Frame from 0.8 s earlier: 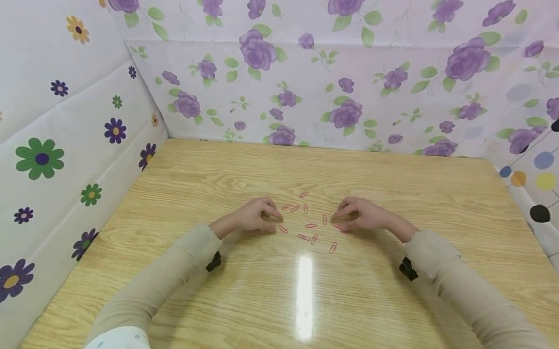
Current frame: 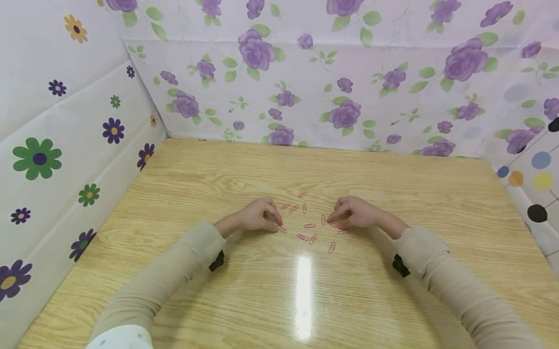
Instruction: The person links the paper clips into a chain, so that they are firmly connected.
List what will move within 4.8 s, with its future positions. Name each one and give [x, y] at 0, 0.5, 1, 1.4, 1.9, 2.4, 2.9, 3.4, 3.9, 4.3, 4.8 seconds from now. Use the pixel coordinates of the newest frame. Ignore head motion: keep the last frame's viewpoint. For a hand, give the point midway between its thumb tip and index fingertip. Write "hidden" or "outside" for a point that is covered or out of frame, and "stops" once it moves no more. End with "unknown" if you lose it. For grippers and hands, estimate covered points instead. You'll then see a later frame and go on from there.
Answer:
pink paper clip: [282, 229] [282, 229] [282, 229] [282, 229] [282, 230] [281, 225] [284, 220] [291, 216] [301, 212] [311, 211] [318, 209]
pink paper clip: [335, 225] [335, 224] [336, 222] [335, 219] [337, 218] [339, 216] [341, 216] [339, 216] [335, 216] [333, 212] [329, 210]
left hand: [277, 226] [276, 226] [276, 227] [276, 227] [276, 227] [275, 223] [279, 217] [285, 215] [294, 211] [304, 209] [310, 208]
right hand: [328, 223] [329, 223] [330, 221] [330, 218] [330, 215] [333, 213] [337, 214] [335, 213] [334, 215] [334, 211] [332, 209]

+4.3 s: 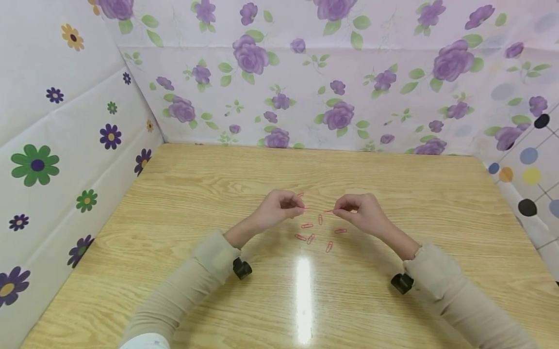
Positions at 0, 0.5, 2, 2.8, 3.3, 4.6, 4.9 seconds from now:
pink paper clip: [307, 210] [314, 209] [314, 213] [318, 211] [318, 213] stops
left hand: [300, 209] [306, 208] [306, 212] [314, 211] [313, 214] stops

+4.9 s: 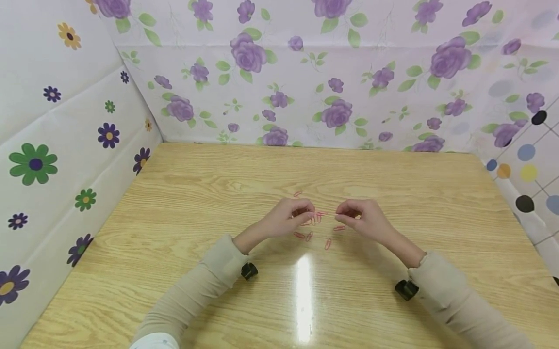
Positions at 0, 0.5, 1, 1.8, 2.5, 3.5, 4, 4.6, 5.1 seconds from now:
pink paper clip: [339, 228] [339, 228] [338, 228] [340, 229] [339, 222] [337, 216] [335, 215] [330, 211] [329, 212]
right hand: [331, 216] [335, 220] [336, 227] [336, 227] [335, 219] [334, 217] [334, 213] [331, 211] [329, 211]

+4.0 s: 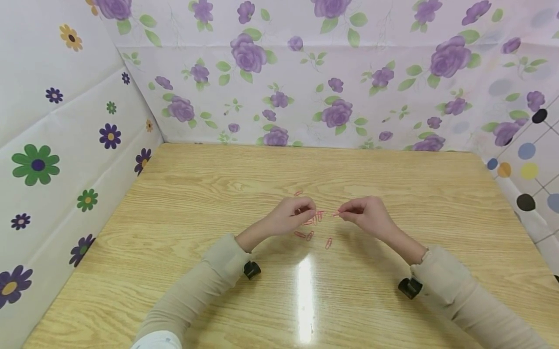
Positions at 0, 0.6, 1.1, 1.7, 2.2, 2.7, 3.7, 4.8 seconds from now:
pink paper clip: [335, 214] [330, 210] [329, 211] [331, 210] [327, 209] [327, 209] [327, 212] [307, 208]
left hand: [311, 214] [316, 212] [314, 211] [310, 213] [312, 217] [320, 203] [320, 212] [299, 209]
right hand: [334, 213] [331, 211] [329, 210] [333, 208] [329, 208] [327, 209] [328, 211] [323, 213]

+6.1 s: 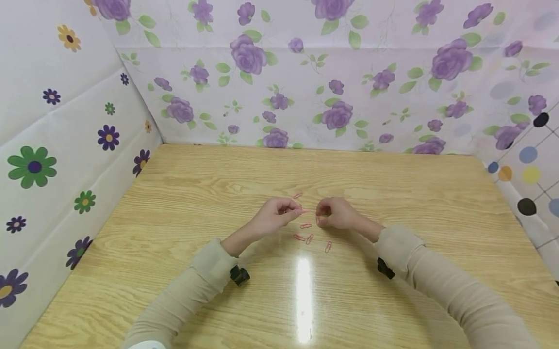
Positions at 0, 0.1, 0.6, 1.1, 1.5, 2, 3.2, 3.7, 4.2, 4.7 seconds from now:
pink paper clip: [305, 210] [305, 210] [301, 210] [302, 210] [303, 211] [304, 211] [311, 217] stops

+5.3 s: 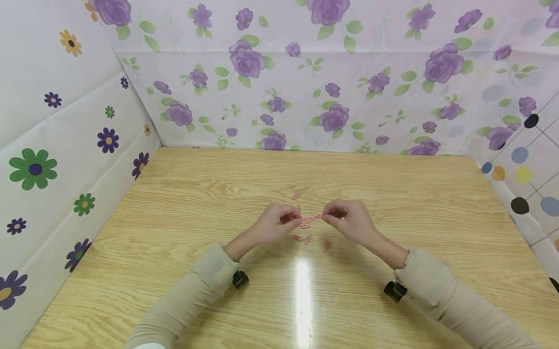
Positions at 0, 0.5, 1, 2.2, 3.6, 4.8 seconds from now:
pink paper clip: [317, 217] [313, 219] [309, 222] [299, 219] [297, 219] [296, 212]
right hand: [318, 216] [313, 217] [309, 220] [299, 196] [297, 198] [306, 203]

